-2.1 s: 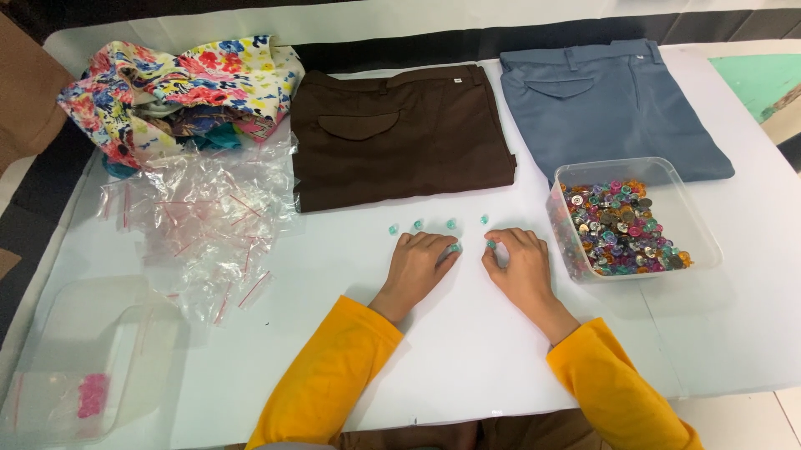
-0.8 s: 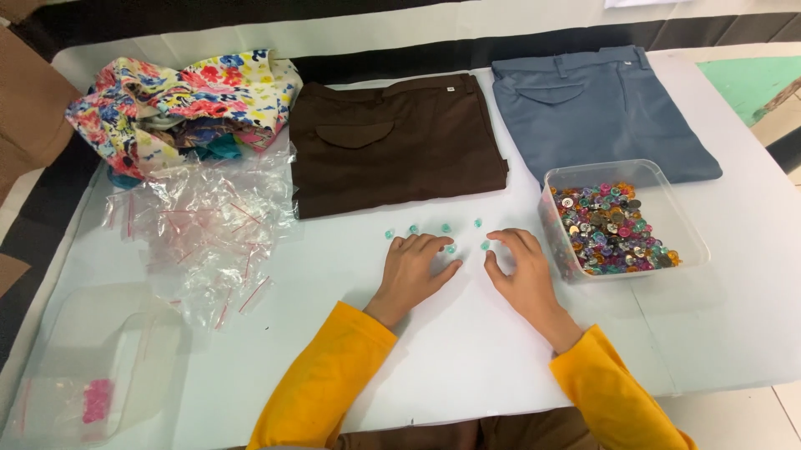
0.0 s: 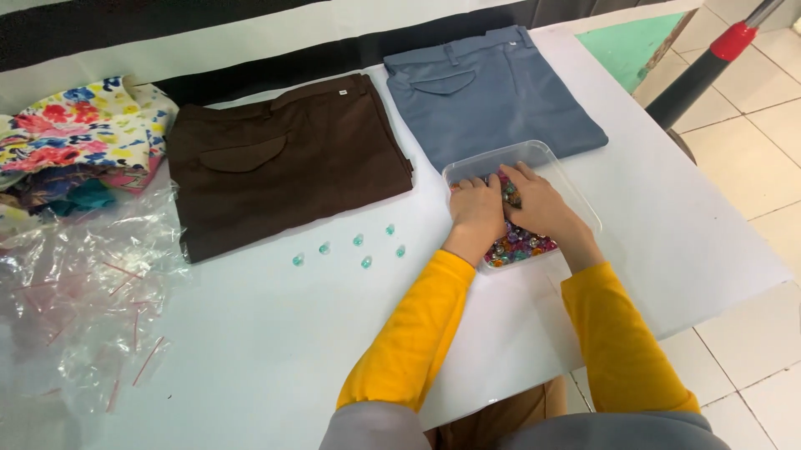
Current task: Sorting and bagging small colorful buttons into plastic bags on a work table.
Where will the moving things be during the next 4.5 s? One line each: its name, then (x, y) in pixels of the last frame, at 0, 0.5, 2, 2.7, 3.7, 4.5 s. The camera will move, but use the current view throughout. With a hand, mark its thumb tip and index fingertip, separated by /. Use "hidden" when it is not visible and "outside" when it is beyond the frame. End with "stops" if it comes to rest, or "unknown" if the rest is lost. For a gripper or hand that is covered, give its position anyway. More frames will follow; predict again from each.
left hand: (495, 218)/(489, 177) (499, 212)/(488, 194) (475, 225)/(482, 225) (496, 207)/(499, 182) (490, 216)/(496, 203) (476, 238)/(481, 237)
right hand: (502, 209)/(499, 165) (514, 208)/(506, 184) (507, 230)/(501, 197) (536, 203)/(514, 181) (512, 213)/(511, 197) (513, 230)/(519, 219)

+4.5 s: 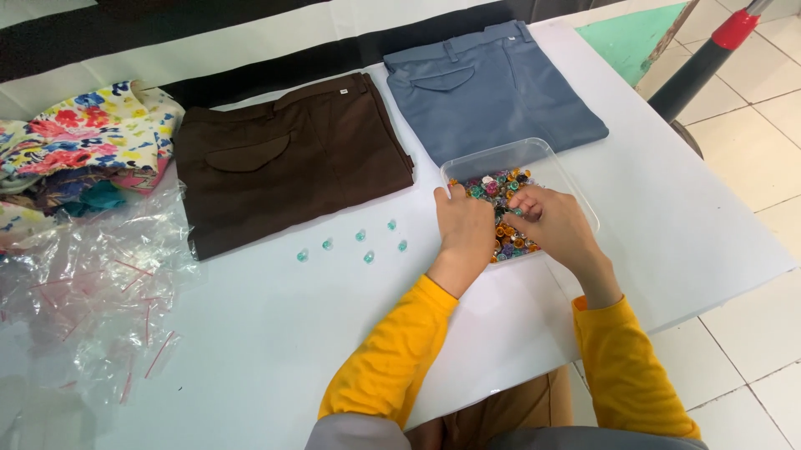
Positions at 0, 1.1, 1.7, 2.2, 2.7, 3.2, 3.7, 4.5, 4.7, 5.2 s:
translucent teal button: hidden (419, 242) (316, 274) (289, 278) (300, 276) stops
translucent teal button: hidden (458, 235) (360, 250) (326, 267) stops
left hand: (473, 230)/(478, 230) (421, 255)/(423, 239) (324, 284)/(320, 269) (290, 286)/(290, 267) (299, 283)/(298, 273) (300, 282)/(298, 274) (301, 278)/(293, 266) (291, 253)/(292, 246) stops
right hand: (508, 221)/(514, 210) (461, 253)/(449, 233) (361, 258)/(352, 248) (326, 270)/(321, 265) (332, 266)/(327, 262) (329, 268)/(323, 264) (331, 268)/(324, 259) (328, 241)/(318, 241) (335, 243)/(322, 242) (329, 241)/(314, 238)

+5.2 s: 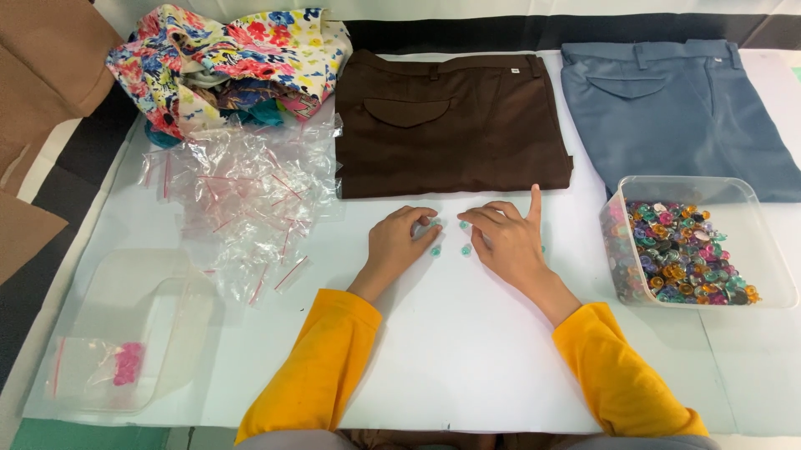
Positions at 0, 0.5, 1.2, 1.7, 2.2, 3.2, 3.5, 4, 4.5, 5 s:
left hand: (437, 227)/(433, 217) (436, 261)/(434, 250) (434, 257)/(437, 235) (680, 305)/(690, 266) (665, 279)/(671, 228) (693, 238)/(711, 218) (689, 280)/(696, 231) (659, 254)/(664, 235) (699, 238)/(711, 218) (712, 236)/(719, 221)
right hand: (476, 226)/(462, 219) (464, 255)/(461, 249) (485, 251)/(483, 237) (692, 276)/(697, 234) (660, 290)/(676, 223) (721, 253)/(722, 225) (717, 257)/(722, 220) (699, 258)/(688, 227) (721, 251)/(721, 222) (751, 236)/(737, 207)

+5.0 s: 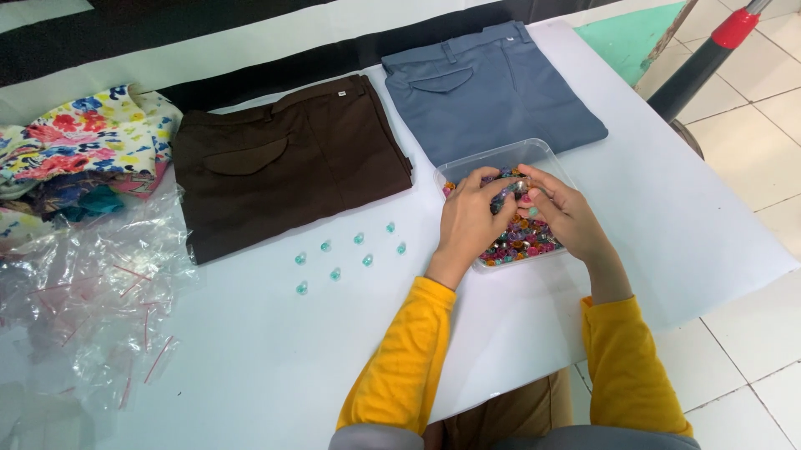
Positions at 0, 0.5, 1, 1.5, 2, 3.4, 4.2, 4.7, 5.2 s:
translucent teal button: hidden (509, 200) (490, 192) (467, 182) (255, 282) (265, 267) stops
translucent teal button: hidden hidden hidden (506, 197) (315, 272) (270, 302) (270, 297) stops
left hand: (509, 196)/(513, 181) (514, 209)/(504, 208) (504, 195)/(518, 184) (470, 190)/(468, 155) (253, 292)/(245, 283) (271, 306)/(263, 297) (271, 304)/(261, 296) (265, 303)/(261, 295) (265, 329)/(250, 310)
right hand: (533, 188)/(519, 166) (519, 197)/(513, 191) (523, 200)/(519, 194) (504, 205)/(492, 185) (313, 278)/(306, 275) (290, 270)/(287, 263) (297, 286)/(294, 274) (325, 276)/(319, 270) (282, 325)/(272, 320)

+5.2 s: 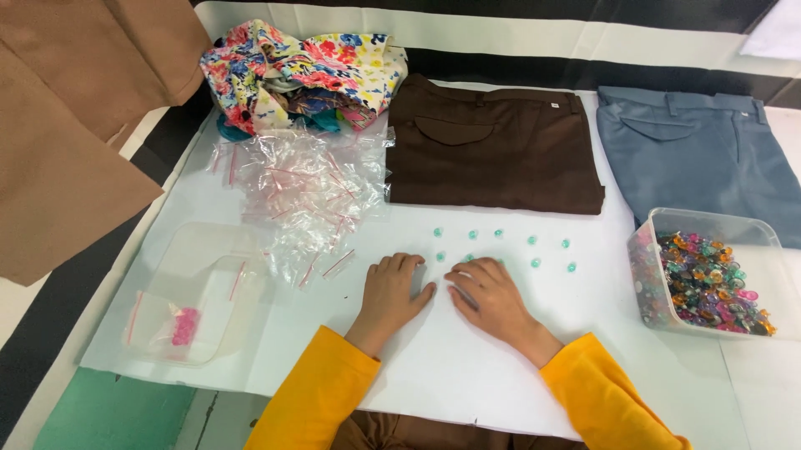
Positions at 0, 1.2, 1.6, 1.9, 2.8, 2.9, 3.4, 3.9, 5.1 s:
small clear zip bag: (333, 257) (326, 263) (380, 264) (470, 275) (476, 266) (475, 265) (476, 270) (475, 267) (416, 215)
left hand: (433, 284)/(422, 262) (331, 279)/(329, 274) (396, 296)/(382, 302) (484, 297)/(474, 283) (488, 276)/(496, 244) (488, 278)/(497, 247) (487, 282)/(496, 250) (491, 278)/(490, 237) (431, 220)/(423, 198)
right hand: (453, 288)/(448, 279) (343, 253)/(347, 249) (397, 271)/(405, 257) (485, 275)/(489, 251) (485, 279)/(495, 264) (485, 278)/(496, 263) (480, 282)/(476, 275) (481, 290)/(474, 270) (449, 271)/(437, 263)

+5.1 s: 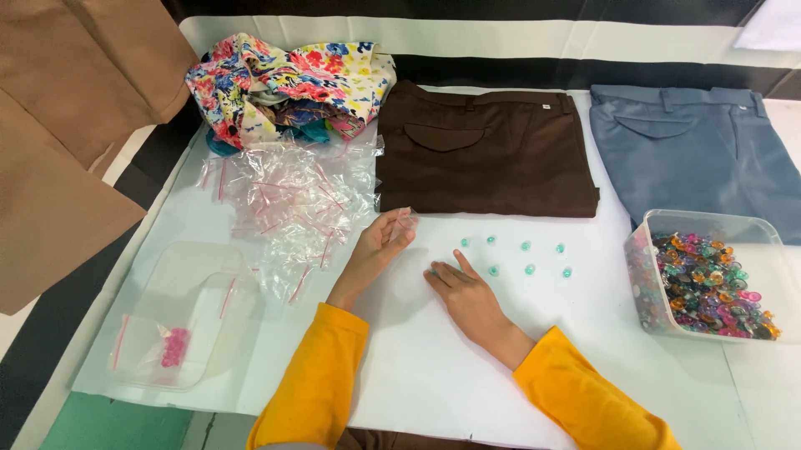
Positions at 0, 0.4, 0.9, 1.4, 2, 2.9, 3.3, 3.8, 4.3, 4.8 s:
translucent teal button: (464, 243) (464, 243) (464, 243) (464, 243) (460, 238) (503, 258) (483, 272) (459, 289) (450, 302) (447, 303)
translucent teal button: (460, 266) (460, 266) (460, 266) hidden hidden (506, 262) (486, 275) (461, 292) (454, 289) (463, 288)
translucent teal button: hidden (479, 265) (462, 287) (431, 303) (398, 270) (429, 311) (432, 320) (437, 319) (428, 312) (446, 301)
translucent teal button: (429, 271) (479, 268) (462, 289) (430, 314) (394, 273) (425, 313) (429, 321) (433, 320) (424, 313) (442, 302)
small clear zip bag: (400, 228) (430, 249) (443, 294) (436, 296) (389, 244) (444, 294) (444, 305) (443, 303) (439, 298) (460, 285)
left hand: (415, 232)/(408, 208) (440, 263)/(445, 232) (457, 290)/(482, 293) (440, 278)/(475, 286) (365, 221)/(403, 206) (440, 272)/(482, 276) (454, 289)/(477, 298) (459, 276)/(474, 297) (447, 274)/(479, 285) (451, 268)/(484, 280)
right hand: (438, 282)/(426, 273) (476, 273)/(475, 264) (463, 290)/(465, 281) (464, 301)/(451, 282) (457, 276)/(443, 252) (508, 262)/(504, 249) (464, 293)/(461, 283) (467, 295)/(457, 278) (469, 289)/(464, 284) (491, 267)/(483, 269)

